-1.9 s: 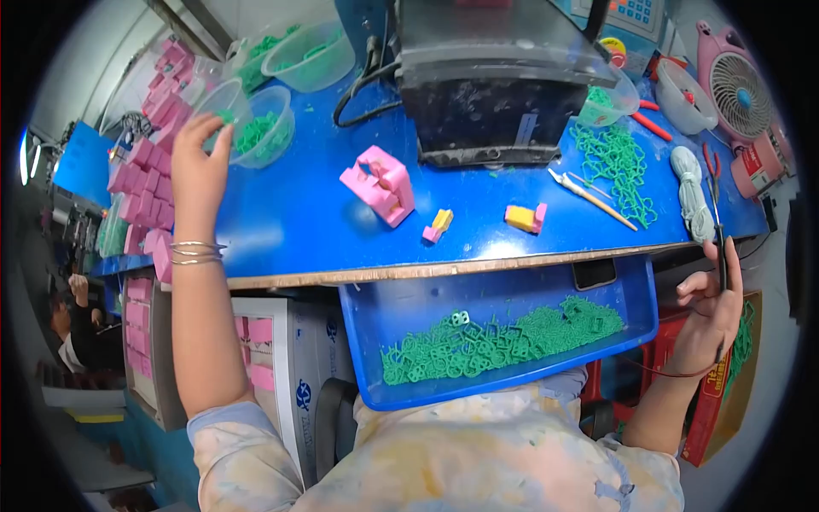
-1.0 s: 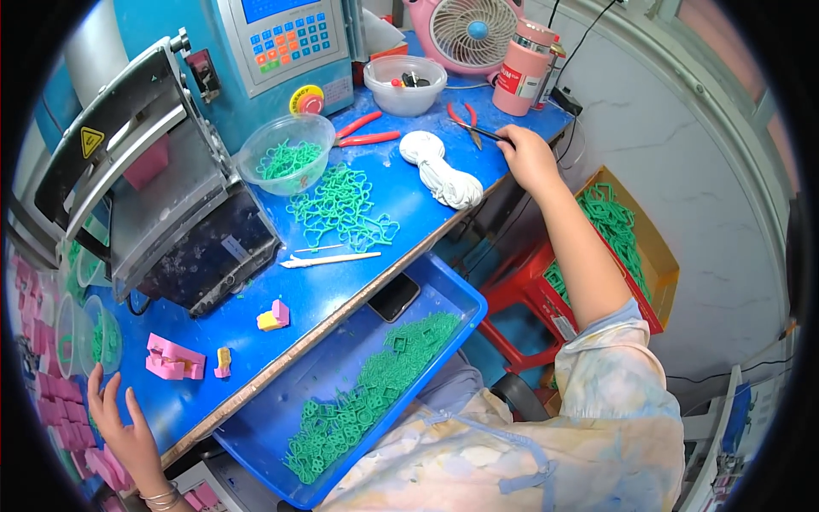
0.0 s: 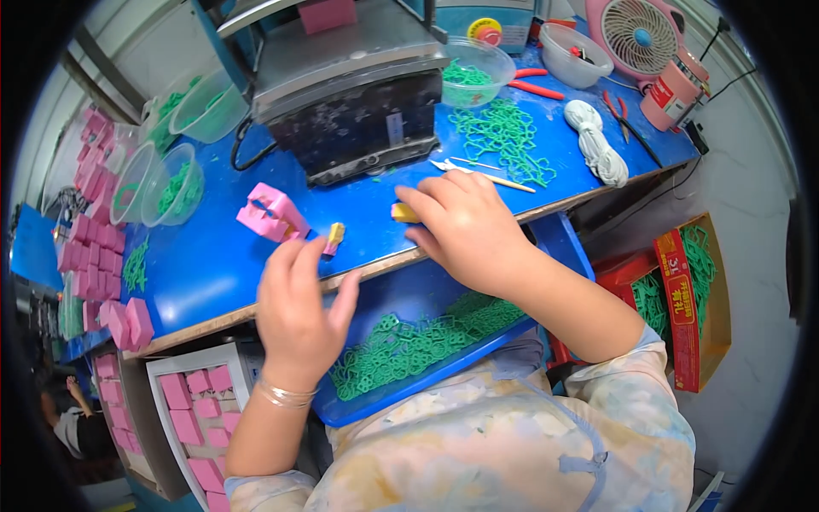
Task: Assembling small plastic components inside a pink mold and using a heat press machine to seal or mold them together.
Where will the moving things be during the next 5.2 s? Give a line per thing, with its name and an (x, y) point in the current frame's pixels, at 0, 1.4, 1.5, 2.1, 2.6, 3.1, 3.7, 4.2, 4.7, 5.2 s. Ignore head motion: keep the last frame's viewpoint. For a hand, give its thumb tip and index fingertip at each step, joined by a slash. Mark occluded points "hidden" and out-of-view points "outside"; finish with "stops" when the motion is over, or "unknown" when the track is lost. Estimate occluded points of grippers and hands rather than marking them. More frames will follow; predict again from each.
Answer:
large pink mold: (273, 215) (273, 215) (273, 215) (273, 215) (329, 237) (346, 233) (389, 303) (394, 311) (380, 305) (380, 325)
narrow yellow and pink mold insert: (334, 238) (376, 301) (370, 298) (393, 302) (365, 189) (355, 238) (381, 299) (387, 299) hidden hidden
L-shaped yellow and pink mold insert: (406, 212) (394, 310) (387, 315) (391, 328) (356, 212) (356, 243) (383, 304) (390, 306) hidden hidden
left hand: (345, 276)/(320, 238) (385, 325)/(362, 277) (377, 320)/(343, 263) (309, 269)/(241, 241) (324, 241)/(304, 199) (369, 261)/(315, 196) (379, 325)/(356, 273) (387, 319)/(382, 252) (401, 336)/(378, 266) (406, 370)/(393, 287)
right hand: (417, 235)/(410, 203) (403, 343)/(407, 313) (397, 346)/(394, 298) (399, 340)/(381, 279) (367, 227)/(363, 165) (369, 259)/(348, 194) (403, 305)/(375, 264) (409, 301)/(412, 266) (403, 326)/(410, 269) (394, 350)/(390, 301)

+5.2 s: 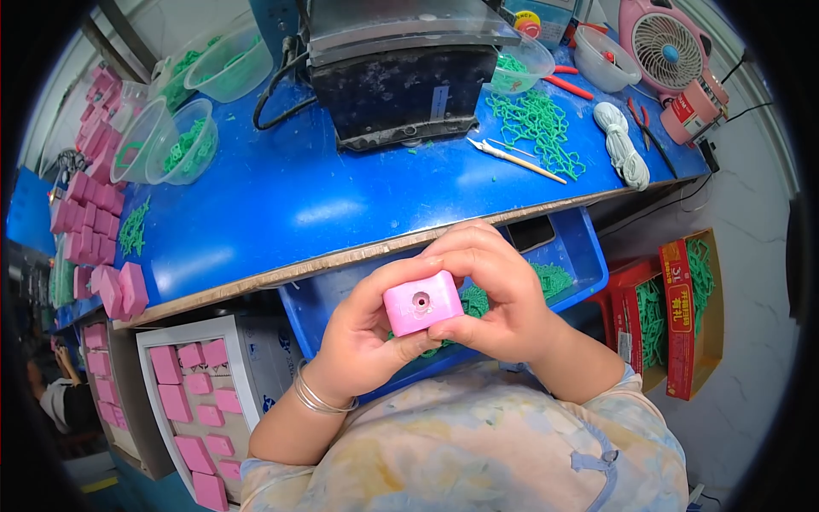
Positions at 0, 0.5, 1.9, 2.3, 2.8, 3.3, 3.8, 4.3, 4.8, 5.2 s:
large pink mold: (422, 302) (426, 247) (275, 217) (394, 280) (387, 272) (452, 13) outside hidden hidden hidden
clear plastic plate: (409, 24) (409, 24) (404, 297) (406, 284) (412, 291) (466, 158) (409, 24) (406, 29) (396, 35) (372, 40)
pink block mold: hidden outside (312, 210) (270, 198) (270, 198) (263, 213) (275, 208) (275, 208) (283, 202) (214, 247)
left hand: (444, 352)/(436, 263) (423, 335)/(365, 206) (308, 253)/(256, 164) (395, 304)/(398, 288) (399, 308)/(398, 290) (281, 226)/(245, 190) (296, 229)/(240, 184) (285, 231)/(216, 188) (293, 224)/(215, 173) (242, 251)/(153, 209)
right hand: (429, 330)/(431, 277) (431, 236)/(391, 221) (483, 350)/(420, 302) (450, 362)/(402, 313) (451, 367)/(414, 353) (621, 241)/(480, 153) (495, 23)/(460, 40) (469, 25)/(459, 74) (452, 15)/(449, 68) (450, 5)/(462, 50)

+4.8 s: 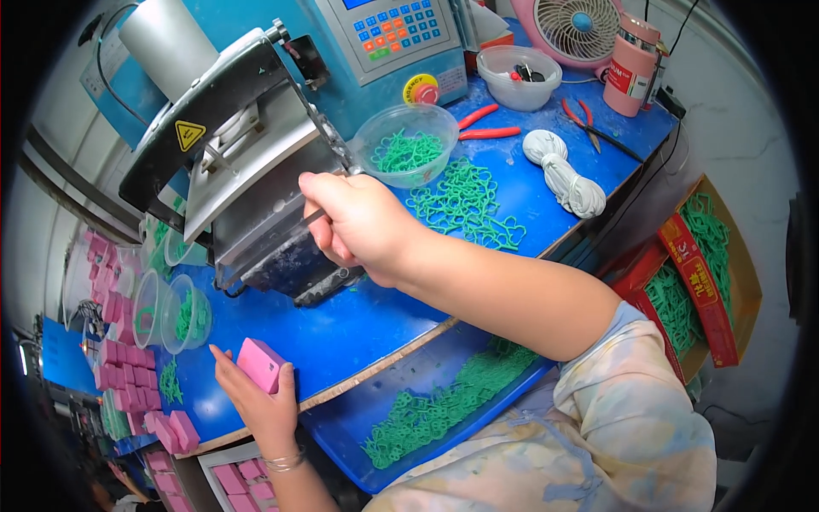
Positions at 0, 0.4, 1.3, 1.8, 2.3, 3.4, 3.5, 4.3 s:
pink block mold: (262, 365) (225, 410) outside outside outside outside outside hidden
small pink mold with yellow lining: (250, 470) (250, 470) (250, 470) (249, 468) (250, 468) (227, 443) (267, 403) (276, 373)
left hand: (285, 365)/(211, 346) (254, 396)/(176, 385) outside (270, 469)/(244, 469) (271, 465)/(247, 463) (273, 446)/(225, 440) (337, 415)/(260, 388) (328, 408)/(271, 336)
right hand: (306, 169)/(322, 230) (308, 147)/(333, 194) (346, 136)/(373, 169) (385, 173)/(410, 217) (397, 263)/(428, 271) (325, 377)/(327, 387) (300, 366)/(291, 396) (300, 359)/(307, 369)

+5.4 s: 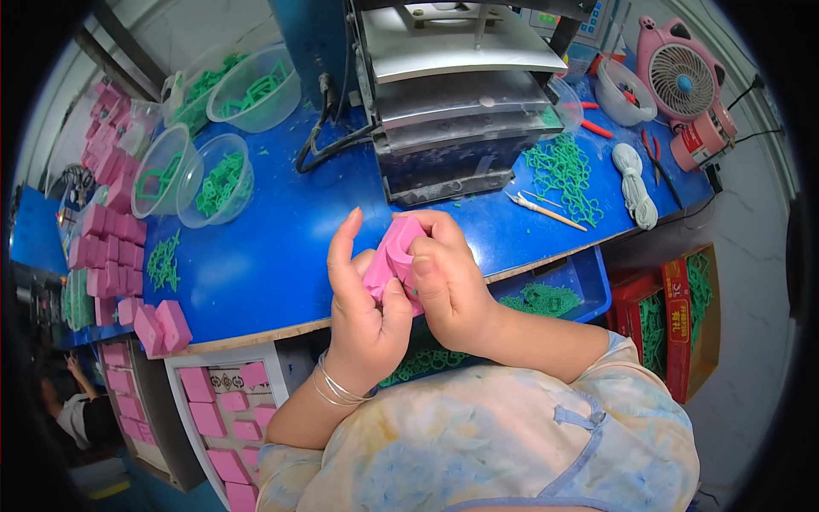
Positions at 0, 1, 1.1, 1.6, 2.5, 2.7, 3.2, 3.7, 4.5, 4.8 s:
small pink mold with yellow lining: (397, 262) (360, 296) (368, 297) (392, 309) (385, 307) (386, 305) (370, 288) (394, 293) (393, 253) (389, 254)
small green molded piece: hidden (341, 268) (351, 270) (362, 278) (380, 291) (378, 290) hidden hidden hidden hidden
left hand: (398, 283)/(351, 213) (273, 233)/(358, 226) (288, 232)/(364, 230) (333, 241)/(388, 231) (328, 243)/(396, 247) (312, 243)/(377, 224) (306, 252)/(372, 234) (340, 248)/(386, 234) (429, 282)/(412, 225) (406, 260)/(404, 225)
right hand: (411, 260)/(402, 261) (411, 331)/(414, 246) (413, 331)/(404, 234) (393, 324)/(367, 303) (407, 289)/(407, 277) (413, 262)/(410, 268) (389, 318)/(378, 297) (409, 287)/(413, 269) (411, 320)/(389, 297) (388, 314)/(377, 289)

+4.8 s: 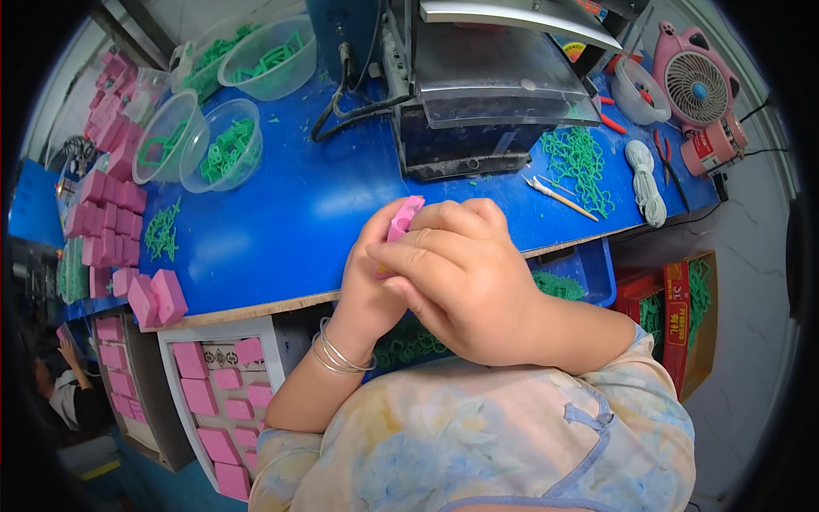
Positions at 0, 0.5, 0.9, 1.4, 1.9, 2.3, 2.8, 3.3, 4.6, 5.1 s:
small pink mold with yellow lining: (402, 228) (412, 275) (389, 269) (392, 293) (421, 319) (433, 296) (419, 288) (439, 290) (427, 275) (432, 299)
small green molded piece: hidden (405, 259) (428, 239) hidden hidden hidden hidden hidden hidden hidden
left hand: (420, 234)/(419, 199) (342, 221)/(428, 221) (296, 217)/(385, 188) (378, 327)/(404, 233) (407, 317)/(419, 261) (436, 288)/(413, 249) (404, 266)/(410, 250) (423, 285)/(421, 255) (411, 279)/(414, 240) (437, 314)/(427, 278)
right hand: (402, 286)/(393, 259) (428, 261)/(425, 241) (454, 241)/(459, 236) (609, 98)/(611, 93) (431, 313)/(418, 250) (441, 287)/(454, 264) (441, 281)/(455, 265) (452, 274)/(454, 259) (436, 304)/(433, 238) (454, 311)/(448, 284)

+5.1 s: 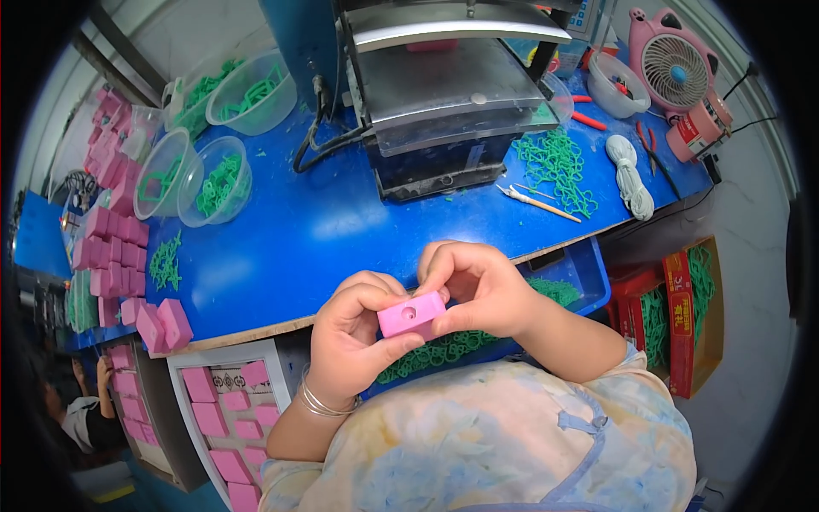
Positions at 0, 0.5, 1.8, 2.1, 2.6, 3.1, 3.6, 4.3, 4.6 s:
large pink mold: (431, 46) (431, 46) (290, 473) hidden hidden hidden hidden hidden hidden
clear plastic plate: (454, 96) (460, 109) (398, 284) (397, 279) (404, 302) (404, 302) (427, 295) (497, 239) (479, 111)
small pink mold with yellow lining: (412, 316) (317, 255) (278, 460) (273, 348) (372, 258) (368, 270) (426, 298) (494, 131) (454, 51)
left hand: (420, 330)/(406, 297) (343, 300)/(319, 239) (302, 473)/(266, 456) (308, 370)/(241, 323) (390, 291)/(362, 228) (383, 307)/(357, 245) (432, 334)/(419, 294) (356, 285)/(309, 223) (335, 322)/(292, 291)
right hand: (431, 326)/(425, 301) (521, 101)/(462, 142) (471, 289)/(424, 276) (464, 295)/(433, 294) (550, 72)/(557, 61) (539, 157)/(539, 187) (460, 353)/(427, 322) (592, 295)/(514, 247) (581, 142)/(515, 117)

